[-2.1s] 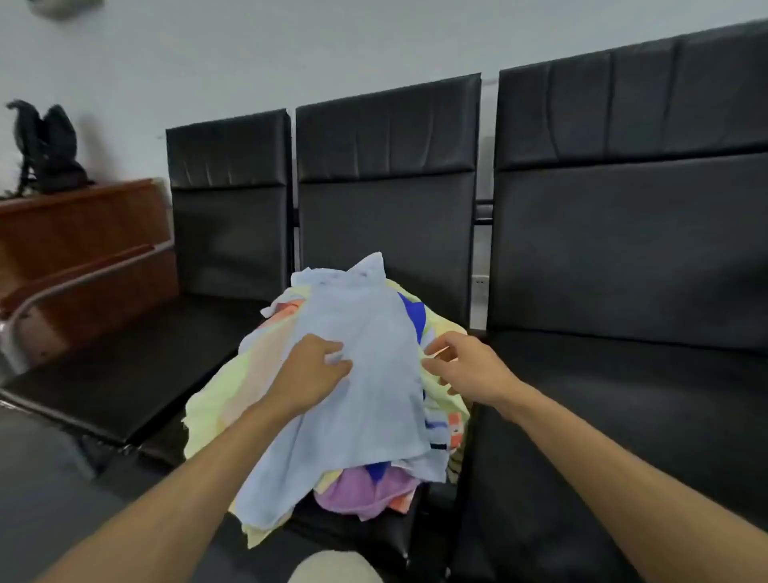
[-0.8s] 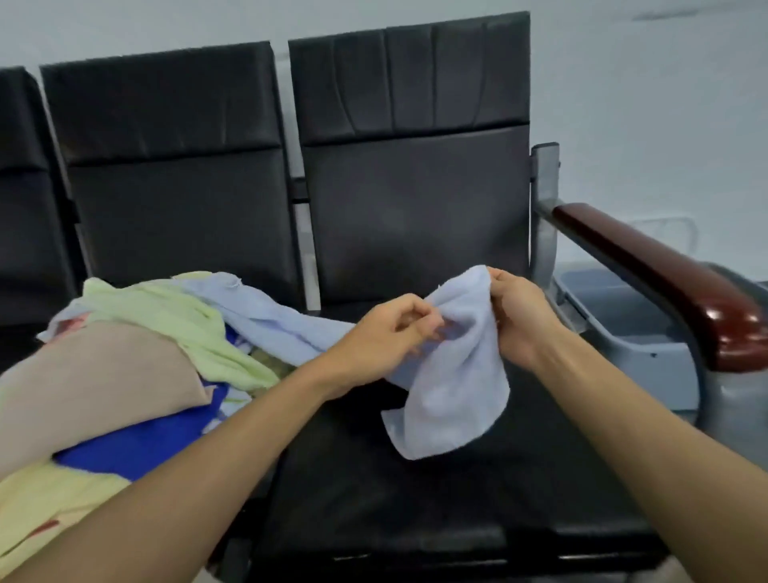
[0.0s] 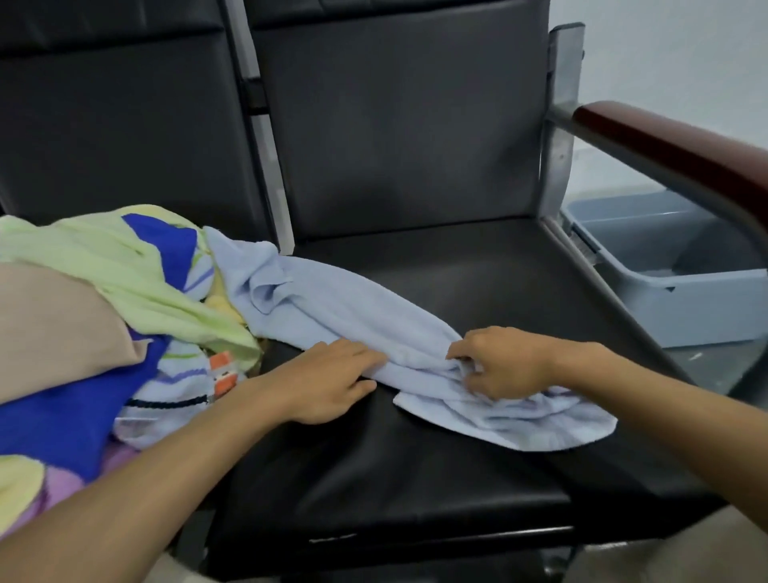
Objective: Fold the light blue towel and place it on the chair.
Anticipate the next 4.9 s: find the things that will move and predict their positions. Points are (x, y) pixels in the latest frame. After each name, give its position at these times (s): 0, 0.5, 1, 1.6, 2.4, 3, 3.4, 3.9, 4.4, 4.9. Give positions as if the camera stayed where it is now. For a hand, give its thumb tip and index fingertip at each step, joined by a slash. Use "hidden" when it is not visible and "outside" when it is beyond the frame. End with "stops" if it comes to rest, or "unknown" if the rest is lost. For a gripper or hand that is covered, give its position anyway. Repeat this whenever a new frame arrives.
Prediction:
light blue towel: (408, 343) (405, 377) (451, 289) (406, 341) (434, 289) (450, 174) (429, 86) (505, 180) (413, 172) (408, 216)
left hand: (379, 376)/(390, 359) (354, 381)/(358, 380) (336, 286)/(348, 279) (339, 355)/(327, 343) (287, 155)/(326, 178) outside unknown
right hand: (460, 378)/(469, 380) (441, 376)/(452, 371) (534, 201)/(537, 197) (460, 346)/(490, 348) (491, 146)/(488, 174) outside outside outside outside outside

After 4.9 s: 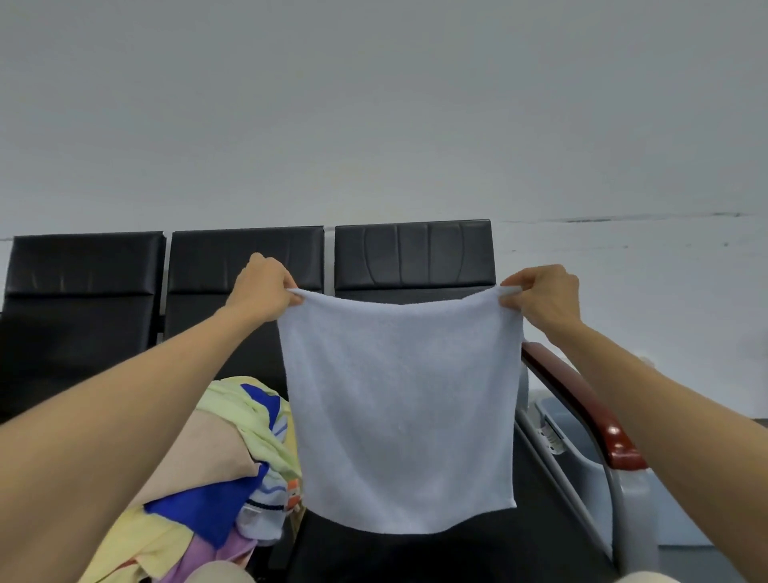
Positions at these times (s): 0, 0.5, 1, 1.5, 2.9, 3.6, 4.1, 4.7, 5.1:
light blue towel: (404, 409) (404, 402) (407, 404) (416, 442) (412, 492) (419, 498) (469, 493) (453, 498) (426, 483)
left hand: (298, 291)/(292, 290) (300, 290)/(300, 288) (296, 287)/(295, 285) (330, 355)/(330, 356) (342, 490)/(326, 480) (345, 465)/(336, 482) (451, 446)/(458, 456) (402, 495)/(416, 498) (397, 466)/(401, 460)
right hand: (508, 300)/(504, 285) (516, 300)/(515, 294) (510, 291)/(508, 283) (502, 359)/(494, 351) (499, 495)/(513, 490) (496, 485)/(499, 502) (495, 475)/(488, 490) (473, 466)/(495, 482) (447, 449)/(455, 456)

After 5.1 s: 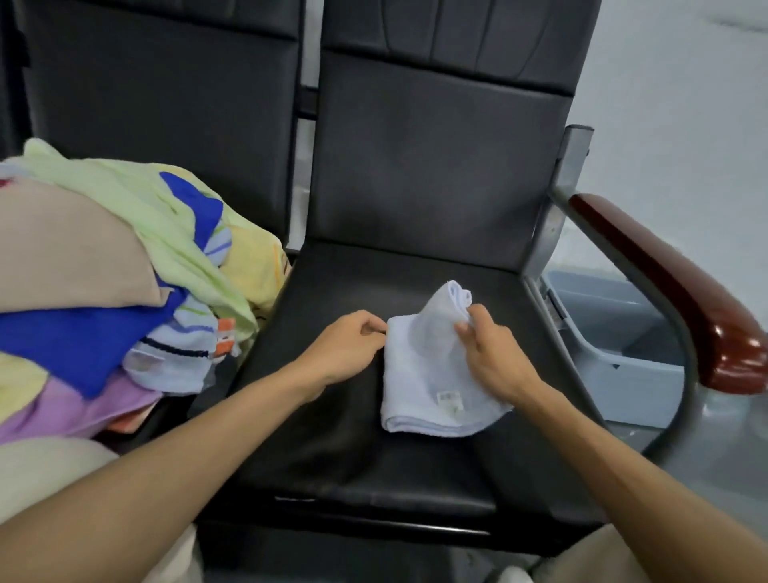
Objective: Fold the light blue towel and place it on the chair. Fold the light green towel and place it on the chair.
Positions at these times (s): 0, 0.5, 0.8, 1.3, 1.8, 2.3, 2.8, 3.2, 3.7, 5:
light blue towel: (434, 370) (382, 295) (371, 266) (362, 272) stops
light green towel: (144, 222) (144, 222) (144, 222) (144, 222) (144, 222) (176, 216) (254, 257) (257, 286) (282, 290) (368, 373)
left hand: (383, 330)/(390, 321) (341, 286)/(353, 286) (339, 258)/(334, 247) (309, 268)/(304, 247) (95, 236)/(120, 221) (116, 223)/(125, 200) (173, 194)/(169, 193) (234, 239)/(256, 206) (268, 227)/(276, 237) (389, 374)/(341, 383)
right hand: (460, 320)/(466, 330) (422, 264)/(412, 258) (406, 267)/(398, 249) (382, 283)/(380, 258) (186, 237)/(197, 225) (192, 207)/(182, 216) (274, 223)/(251, 231) (288, 220)/(267, 257) (349, 214)/(325, 209) (480, 315)/(458, 322)

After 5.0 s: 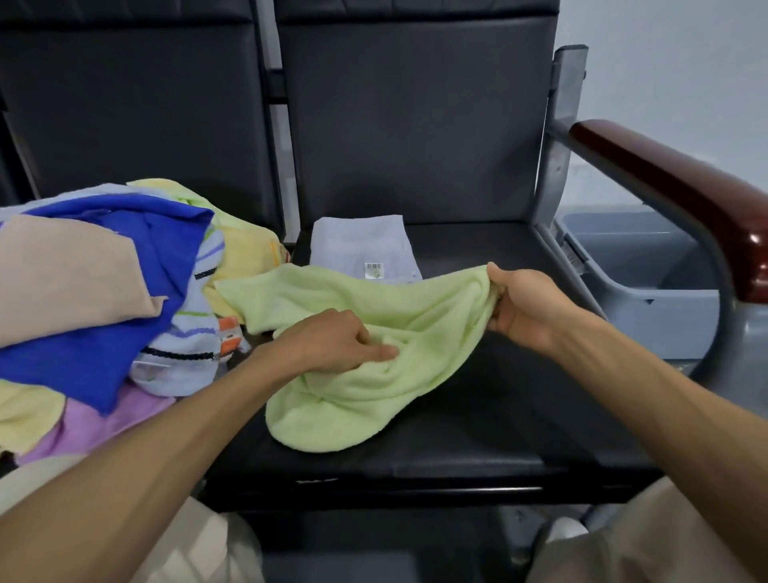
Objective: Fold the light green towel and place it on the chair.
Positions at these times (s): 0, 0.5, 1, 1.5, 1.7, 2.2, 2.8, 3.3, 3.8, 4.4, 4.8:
light green towel: (378, 349) (381, 335) (379, 337) (351, 292) (363, 214) (365, 158) (421, 242) (369, 148) (364, 211) (393, 251) (394, 291)
left hand: (396, 345)/(349, 363) (323, 229)/(331, 249) (320, 274)/(308, 259) (241, 184)/(239, 167) (178, 12)/outside outside outside outside outside outside (256, 185)/(251, 192)
right hand: (483, 269)/(461, 280) (497, 285)/(487, 281) (511, 259)/(499, 265) (535, 148)/(514, 159) outside outside outside outside outside outside (535, 179)/(532, 179)

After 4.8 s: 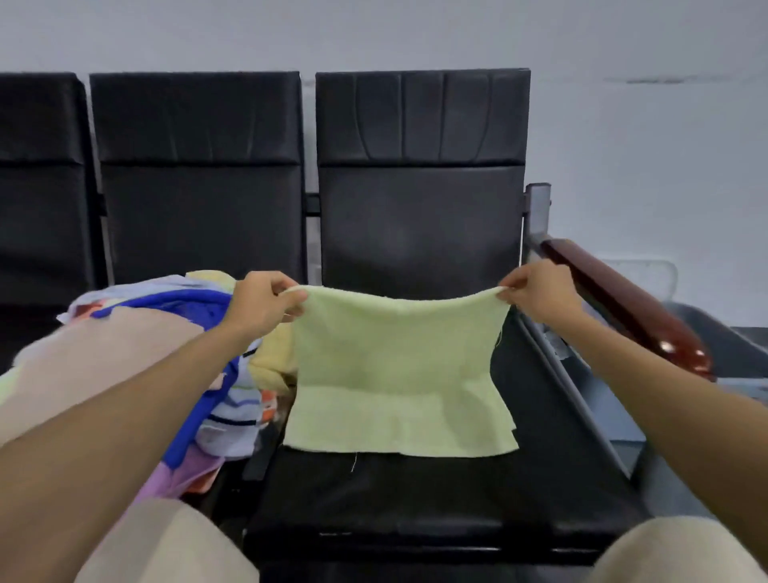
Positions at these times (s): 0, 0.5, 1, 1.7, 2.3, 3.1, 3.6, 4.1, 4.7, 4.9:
light green towel: (400, 373) (398, 411) (399, 414) (398, 419) (396, 431) (464, 439) (446, 429) (431, 402) (400, 371) (387, 333)
left hand: (303, 294)/(298, 297) (304, 396)/(299, 397) (310, 424)/(289, 440) (321, 390)/(315, 382) (310, 388)/(295, 397) (484, 400)/(484, 416) (409, 433)/(427, 436) (386, 393)/(387, 393) (364, 366)/(365, 347) (355, 319)/(352, 305)
right hand: (503, 293)/(502, 292) (503, 385)/(499, 378) (493, 424)/(491, 431) (491, 435)/(494, 428) (471, 421)/(488, 437) (489, 380)/(481, 403) (454, 406)/(491, 392) (443, 353)/(445, 345) (430, 359)/(421, 342) (415, 321)/(408, 312)

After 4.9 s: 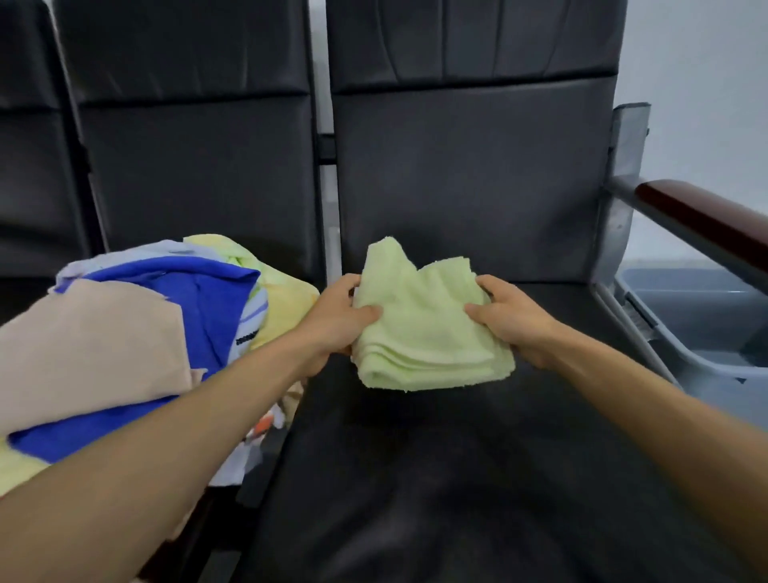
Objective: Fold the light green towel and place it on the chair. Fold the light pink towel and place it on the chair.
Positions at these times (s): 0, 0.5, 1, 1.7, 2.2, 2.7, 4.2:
light green towel: (426, 322) (406, 318) (403, 324) stops
light pink towel: (94, 351) (94, 351) (94, 351) (3, 368) (356, 445) (459, 529) (448, 258)
left hand: (381, 302)/(377, 282) (371, 312)/(362, 298) (154, 332)/(175, 320) (102, 329)/(96, 326) (395, 362)/(410, 363) (502, 465)/(518, 433) (329, 110)/(363, 133)
right hand: (465, 304)/(455, 291) (443, 312)/(439, 307) (265, 330)/(272, 310) (158, 298)/(161, 307) (458, 348)/(443, 342) (525, 438)/(517, 424) (662, 151)/(619, 137)

